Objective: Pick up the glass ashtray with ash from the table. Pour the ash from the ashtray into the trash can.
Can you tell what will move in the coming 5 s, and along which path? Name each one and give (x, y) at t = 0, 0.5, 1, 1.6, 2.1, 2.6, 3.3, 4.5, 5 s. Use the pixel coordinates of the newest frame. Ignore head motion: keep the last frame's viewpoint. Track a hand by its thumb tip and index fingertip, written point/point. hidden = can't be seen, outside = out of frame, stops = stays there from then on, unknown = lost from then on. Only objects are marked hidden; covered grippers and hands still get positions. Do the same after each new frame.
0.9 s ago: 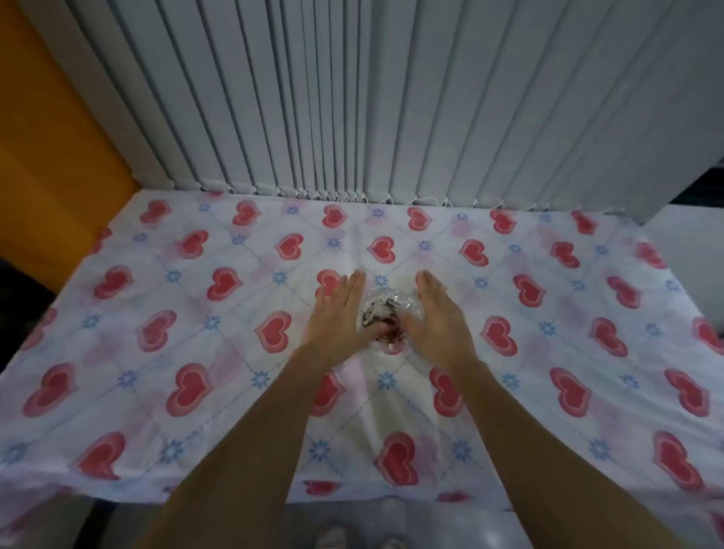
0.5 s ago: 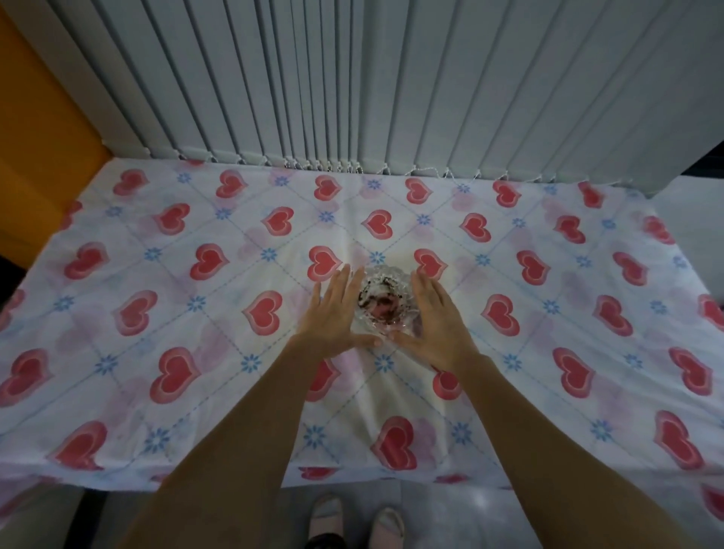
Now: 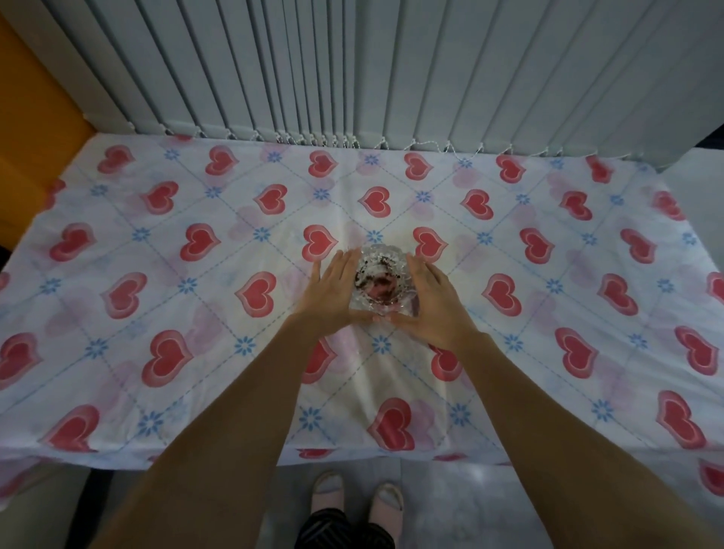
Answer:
clear glass ashtray: (382, 281) (400, 266) (446, 264) (529, 361) outside outside outside outside outside
left hand: (384, 315)/(356, 247) (392, 308)/(359, 226) (424, 324)/(367, 164) (467, 394)/(421, 198) outside outside outside outside outside
right hand: (381, 314)/(408, 253) (384, 308)/(433, 231) (422, 327)/(525, 170) (471, 425)/(596, 230) outside outside outside outside outside

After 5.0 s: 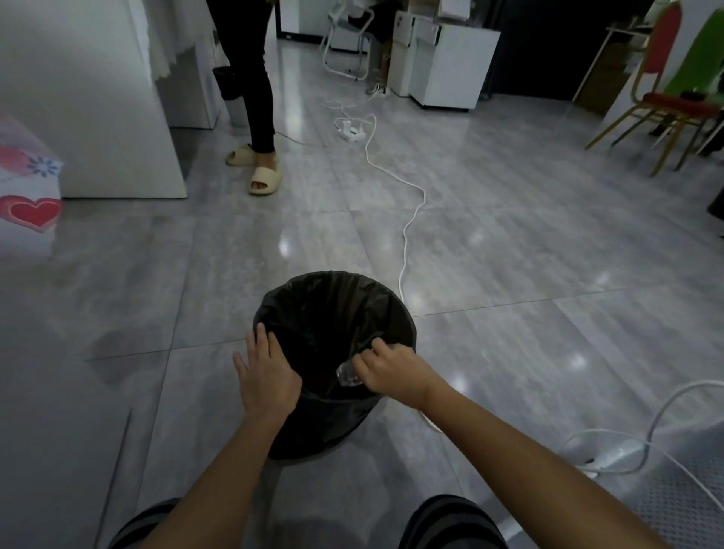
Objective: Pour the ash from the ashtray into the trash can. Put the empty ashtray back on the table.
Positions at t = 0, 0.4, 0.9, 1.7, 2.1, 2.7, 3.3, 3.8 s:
clear glass ashtray: (355, 371) (353, 374) (356, 346) (344, 320) (293, 57) hidden hidden hidden
left hand: (285, 364)/(267, 327) (297, 347)/(265, 326) (302, 346)/(271, 323) (348, 359)/(308, 287) (312, 123)/(202, 13) unknown
right hand: (380, 368)/(379, 372) (378, 372)/(377, 373) (379, 337)/(367, 326) (352, 330)/(354, 290) (332, 106)/(336, 0) unknown

